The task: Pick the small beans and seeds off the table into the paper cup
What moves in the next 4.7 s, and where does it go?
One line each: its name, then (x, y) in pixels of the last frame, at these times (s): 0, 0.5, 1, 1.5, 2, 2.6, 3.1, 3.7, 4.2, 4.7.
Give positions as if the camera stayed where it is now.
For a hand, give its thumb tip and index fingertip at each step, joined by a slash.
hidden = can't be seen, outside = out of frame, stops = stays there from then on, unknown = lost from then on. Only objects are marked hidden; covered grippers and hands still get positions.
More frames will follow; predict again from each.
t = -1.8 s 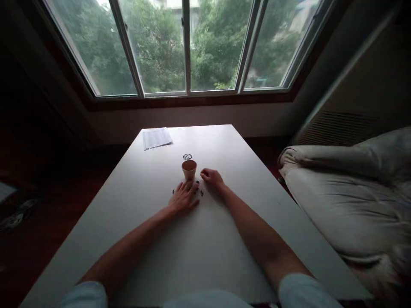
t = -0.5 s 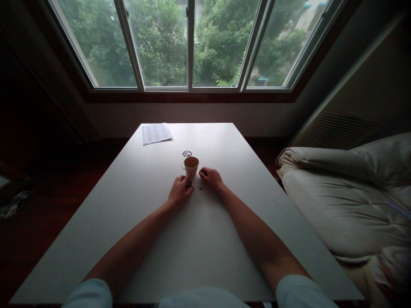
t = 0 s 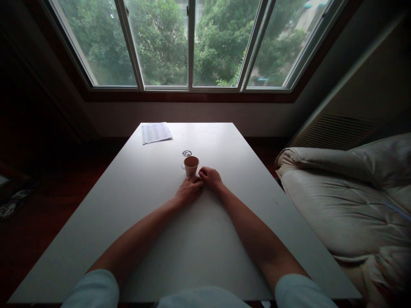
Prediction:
left hand: (202, 190)/(204, 188) (192, 186)/(194, 186) (180, 177)/(181, 178) (183, 186)/(184, 179) (185, 183)/(185, 178) (180, 179)/(184, 178) (186, 178)/(186, 179) (186, 178)/(187, 177) (184, 178)/(186, 177) (181, 184)/(183, 184)
right hand: (201, 173)/(201, 174) (201, 173)/(200, 174) (199, 176)/(197, 177) (193, 180)/(191, 180) (194, 181)/(192, 179) (191, 181)/(190, 180) (189, 179)/(190, 179) (189, 180)/(189, 178) (189, 179)/(189, 179) (197, 165)/(196, 164)

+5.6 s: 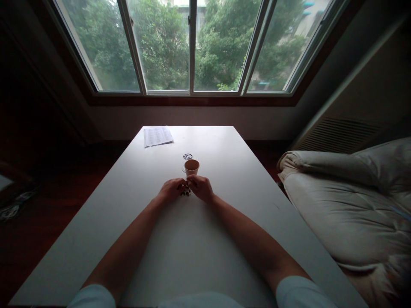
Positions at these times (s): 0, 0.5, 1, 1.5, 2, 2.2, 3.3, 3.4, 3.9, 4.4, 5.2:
left hand: (183, 188)/(186, 187) (185, 185)/(187, 185) (182, 179)/(184, 179) (183, 180)/(185, 176) (182, 181)/(184, 180) (181, 181)/(185, 180) (184, 184)/(186, 183) (185, 185)/(186, 183) (187, 184)/(187, 184) (186, 183)/(188, 181) (186, 180)/(187, 179)
right hand: (189, 181)/(188, 182) (192, 179)/(191, 180) (190, 182)/(189, 178) (190, 182)/(190, 182) (197, 173)/(197, 171) (198, 170)/(197, 168) (199, 174)/(198, 167) (198, 174)/(197, 167) (200, 178)/(197, 178) (200, 178)/(196, 179) (194, 180)/(192, 178)

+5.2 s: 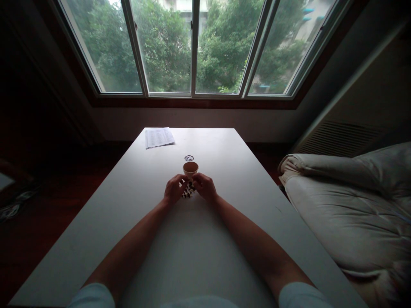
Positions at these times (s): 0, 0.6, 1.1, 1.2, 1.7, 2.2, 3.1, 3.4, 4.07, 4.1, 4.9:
left hand: (187, 182)/(188, 180) (187, 182)/(188, 181) (187, 186)/(190, 183) (188, 186)/(191, 184) (185, 185)/(188, 183) (181, 183)/(183, 183) (180, 183)/(183, 183) (186, 186)/(186, 186) (187, 184)/(187, 184) (188, 184)/(187, 184) (178, 169)/(180, 167)
right hand: (196, 182)/(193, 180) (192, 183)/(191, 181) (197, 173)/(197, 172) (198, 171)/(197, 169) (202, 172)/(200, 172) (190, 185)/(189, 184) (188, 187)/(190, 186) (191, 184)/(193, 185) (197, 179)/(196, 181) (198, 179)/(197, 181) (201, 177)/(198, 178)

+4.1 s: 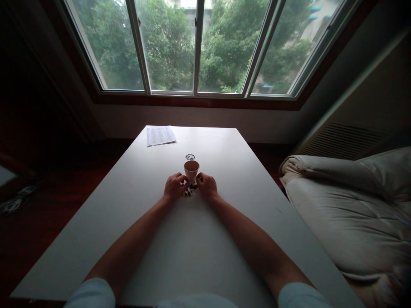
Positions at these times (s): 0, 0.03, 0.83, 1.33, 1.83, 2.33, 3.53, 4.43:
left hand: (188, 183)/(188, 183) (189, 183)/(188, 183) (180, 167)/(182, 165) (181, 175)/(183, 175) (182, 180)/(184, 181) (183, 181)/(184, 181) (183, 180)/(184, 182) (181, 186)/(185, 185)
right hand: (198, 178)/(197, 180) (199, 177)/(198, 180) (202, 176)/(199, 177) (202, 182)/(200, 183) (198, 187)/(198, 186) (197, 186)/(196, 184) (199, 168)/(198, 167) (206, 170)/(205, 172)

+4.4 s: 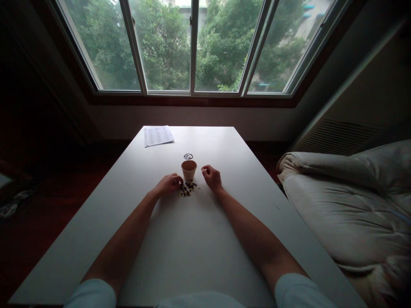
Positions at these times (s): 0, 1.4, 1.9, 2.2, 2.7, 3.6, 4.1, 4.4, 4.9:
left hand: (180, 186)/(183, 184) (182, 171)/(181, 170) (180, 173)/(185, 168) (188, 178)/(191, 166) (186, 178)/(189, 168) (182, 189)/(185, 188) (182, 189)/(185, 187) stops

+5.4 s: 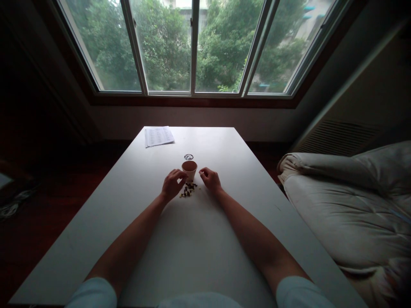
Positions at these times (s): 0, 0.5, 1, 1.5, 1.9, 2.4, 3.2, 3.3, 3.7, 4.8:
left hand: (186, 178)/(187, 178) (183, 170)/(184, 169) (178, 175)/(179, 174) (180, 183)/(184, 182) (181, 184)/(185, 182) (182, 183)/(185, 182) (180, 180)/(183, 174) (180, 180)/(183, 173) (180, 180)/(185, 170) (177, 184)/(178, 184)

